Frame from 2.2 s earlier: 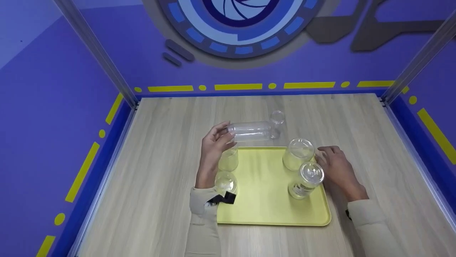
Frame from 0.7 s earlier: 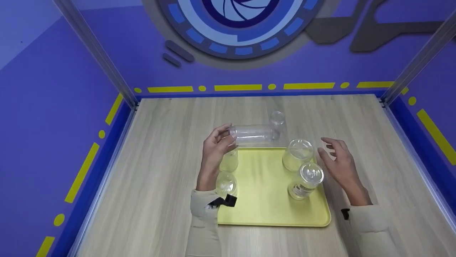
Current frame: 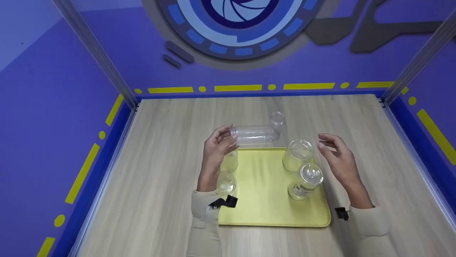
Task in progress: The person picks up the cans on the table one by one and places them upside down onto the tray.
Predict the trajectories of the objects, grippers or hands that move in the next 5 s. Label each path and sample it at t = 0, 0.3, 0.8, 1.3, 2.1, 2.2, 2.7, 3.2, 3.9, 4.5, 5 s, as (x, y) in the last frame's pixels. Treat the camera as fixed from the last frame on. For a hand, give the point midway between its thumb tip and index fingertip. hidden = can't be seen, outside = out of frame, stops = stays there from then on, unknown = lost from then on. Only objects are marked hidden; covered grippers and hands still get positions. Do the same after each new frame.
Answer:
slim clear plastic can: (253, 136) (254, 136) (256, 136) (257, 136) (258, 137) (258, 137) (258, 137) (259, 137) (259, 138) stops
right hand: (322, 142) (320, 141) (312, 138) (303, 137) (288, 136) (287, 136) (282, 136) (280, 135) (280, 136) (281, 136) (284, 136)

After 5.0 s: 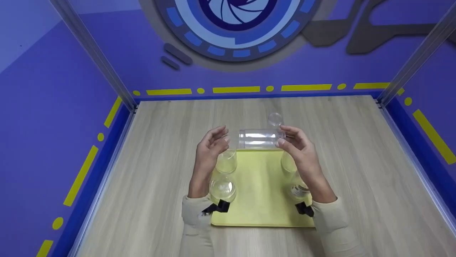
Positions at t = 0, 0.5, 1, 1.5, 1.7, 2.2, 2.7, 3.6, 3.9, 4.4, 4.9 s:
slim clear plastic can: (261, 138) (263, 139) (265, 139) (266, 140) (266, 140) (266, 141) (267, 143) (265, 147) (265, 149) stops
left hand: (229, 136) (217, 137) (211, 138) (209, 139) (209, 140) (210, 143) (211, 147) (212, 152) (213, 153) (213, 156) (215, 158)

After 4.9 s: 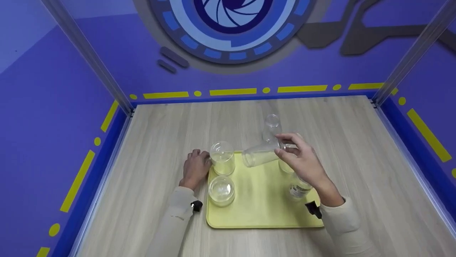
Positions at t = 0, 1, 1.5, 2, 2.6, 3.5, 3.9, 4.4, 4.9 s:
slim clear plastic can: (264, 153) (266, 156) (266, 159) (261, 169) (259, 176) (259, 181) stops
right hand: (278, 146) (277, 149) (271, 154) (262, 163) (258, 169) (256, 176) (256, 178) stops

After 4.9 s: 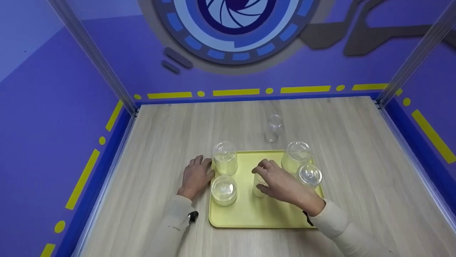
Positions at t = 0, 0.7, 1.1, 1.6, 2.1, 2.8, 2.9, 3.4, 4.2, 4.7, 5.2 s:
right hand: (258, 181) (259, 180) (262, 177) (266, 170) (268, 163) (270, 152) (271, 151) (271, 147) (271, 150) (273, 149) (277, 139)

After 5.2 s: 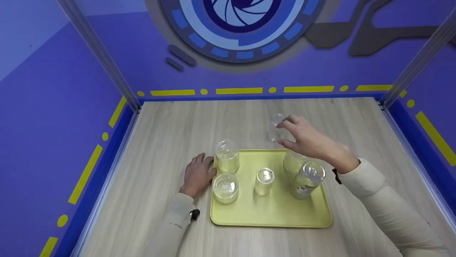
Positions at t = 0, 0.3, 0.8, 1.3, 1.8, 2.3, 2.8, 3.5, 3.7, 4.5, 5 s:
right hand: (280, 138) (281, 133) (282, 129) (280, 126) (279, 121) (278, 119) (276, 122) (275, 123) (275, 124) (276, 121) (277, 120)

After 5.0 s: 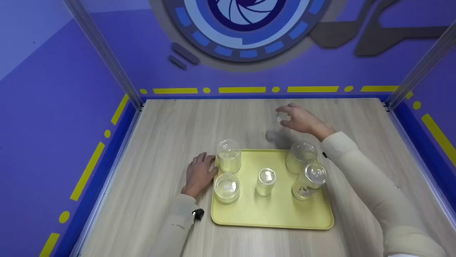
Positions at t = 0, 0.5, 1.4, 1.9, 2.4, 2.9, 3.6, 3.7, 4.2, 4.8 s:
left hand: (218, 164) (215, 161) (212, 139) (219, 132) (231, 130) (245, 129) (253, 127) stops
right hand: (280, 120) (283, 120) (286, 119) (286, 119) (288, 119) (290, 120) (290, 120) (290, 121) (290, 123) (293, 123)

